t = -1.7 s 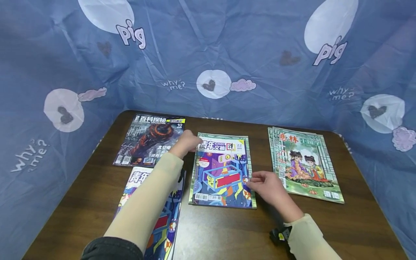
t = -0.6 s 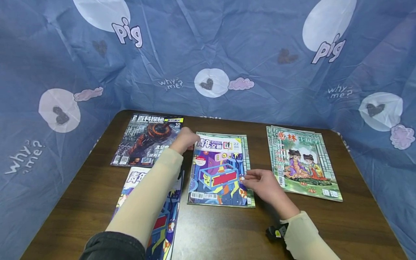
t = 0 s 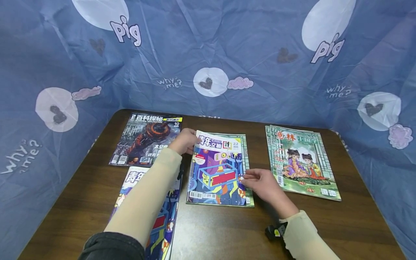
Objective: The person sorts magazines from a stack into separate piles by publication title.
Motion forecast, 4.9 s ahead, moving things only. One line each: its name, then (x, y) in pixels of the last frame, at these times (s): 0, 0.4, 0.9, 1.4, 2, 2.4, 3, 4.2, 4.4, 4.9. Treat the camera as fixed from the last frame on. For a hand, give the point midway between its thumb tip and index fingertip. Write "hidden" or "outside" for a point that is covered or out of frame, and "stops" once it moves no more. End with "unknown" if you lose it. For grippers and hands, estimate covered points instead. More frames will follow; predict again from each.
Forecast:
purple illustrated magazine: (218, 170) (218, 168) (218, 167) (213, 168) (199, 175) (185, 185) (162, 203) (145, 216) stops
left hand: (199, 140) (198, 139) (198, 138) (194, 137) (182, 142) (170, 150) (153, 163) (140, 176) (139, 177) (134, 170)
right hand: (240, 174) (240, 173) (239, 174) (233, 181) (222, 187) (211, 196) (191, 215) (173, 231) stops

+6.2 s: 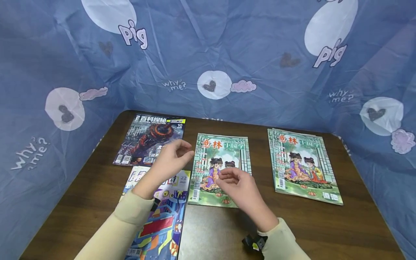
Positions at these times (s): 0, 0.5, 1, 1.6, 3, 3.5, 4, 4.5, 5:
left hand: (191, 149) (205, 149) (203, 150) (198, 153) (193, 155) (194, 152) (194, 153) (198, 158) (200, 157)
right hand: (215, 175) (239, 161) (253, 159) (255, 160) (248, 161) (247, 162) stops

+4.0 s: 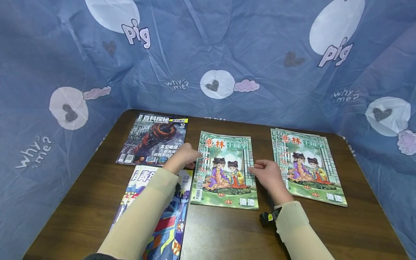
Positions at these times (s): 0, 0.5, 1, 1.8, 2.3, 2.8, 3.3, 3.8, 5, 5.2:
green magazine with two cartoon girls: (225, 169) (225, 168) (225, 168) (226, 164) (231, 163) (240, 164) (249, 166) (269, 166) (310, 168) (312, 166)
left hand: (197, 153) (200, 157) (202, 157) (202, 152) (205, 152) (212, 152) (221, 153) (240, 153) (274, 157) (274, 157)
right hand: (249, 163) (248, 163) (248, 163) (248, 163) (252, 162) (261, 160) (271, 161) (289, 163) (326, 164) (330, 162)

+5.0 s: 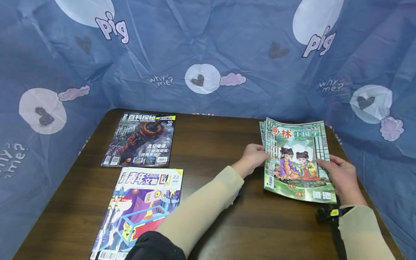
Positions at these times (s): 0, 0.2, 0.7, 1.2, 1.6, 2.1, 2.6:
left hand: (263, 151) (264, 151) (265, 151) (263, 154) (259, 154) (255, 152) (247, 140)
right hand: (314, 154) (317, 152) (316, 151) (316, 154) (317, 154) (321, 153) (316, 146)

